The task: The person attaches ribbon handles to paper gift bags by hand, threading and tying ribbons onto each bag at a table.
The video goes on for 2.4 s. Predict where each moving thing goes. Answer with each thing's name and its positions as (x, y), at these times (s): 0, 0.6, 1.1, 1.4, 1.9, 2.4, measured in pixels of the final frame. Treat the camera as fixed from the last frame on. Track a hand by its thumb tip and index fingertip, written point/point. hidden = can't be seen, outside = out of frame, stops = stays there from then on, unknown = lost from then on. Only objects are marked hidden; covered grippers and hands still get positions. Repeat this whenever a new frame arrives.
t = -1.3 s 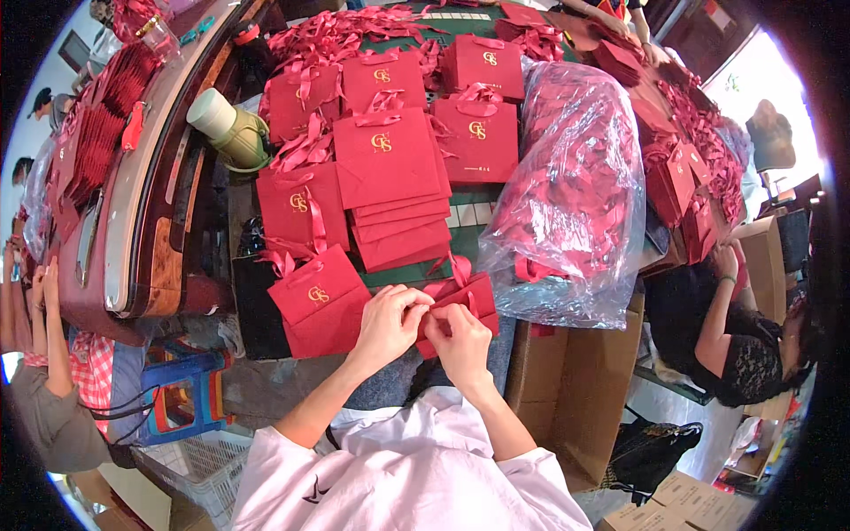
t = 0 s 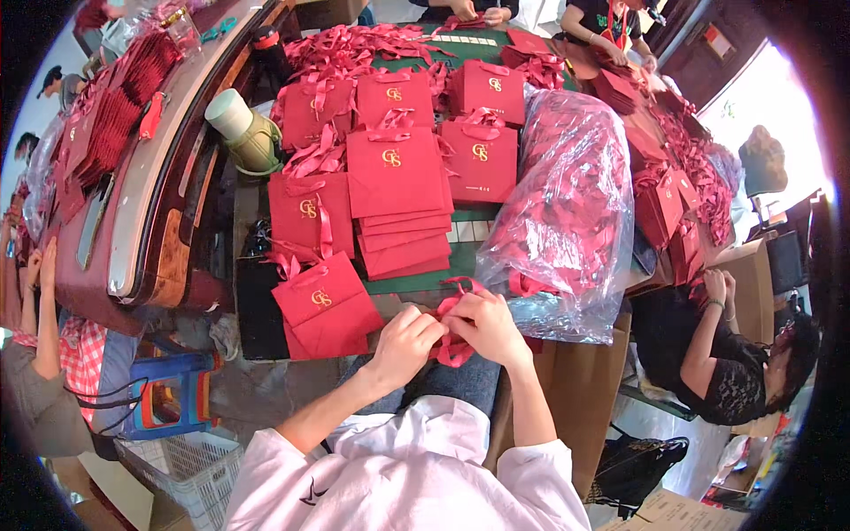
red paper gift bag with ribbon handles: (454, 335) (435, 338) (436, 337) (436, 337) (443, 323) (429, 350)
left hand: (432, 337)/(442, 329) (430, 307)/(421, 302) (433, 304)/(424, 303) (434, 304)/(427, 303) (433, 308)/(432, 280) (404, 343)/(401, 316)
right hand: (453, 321)/(453, 319) (443, 289)/(439, 288) (444, 294)/(454, 292) (448, 293)/(448, 287) (472, 291)/(468, 290) (487, 245)/(481, 246)

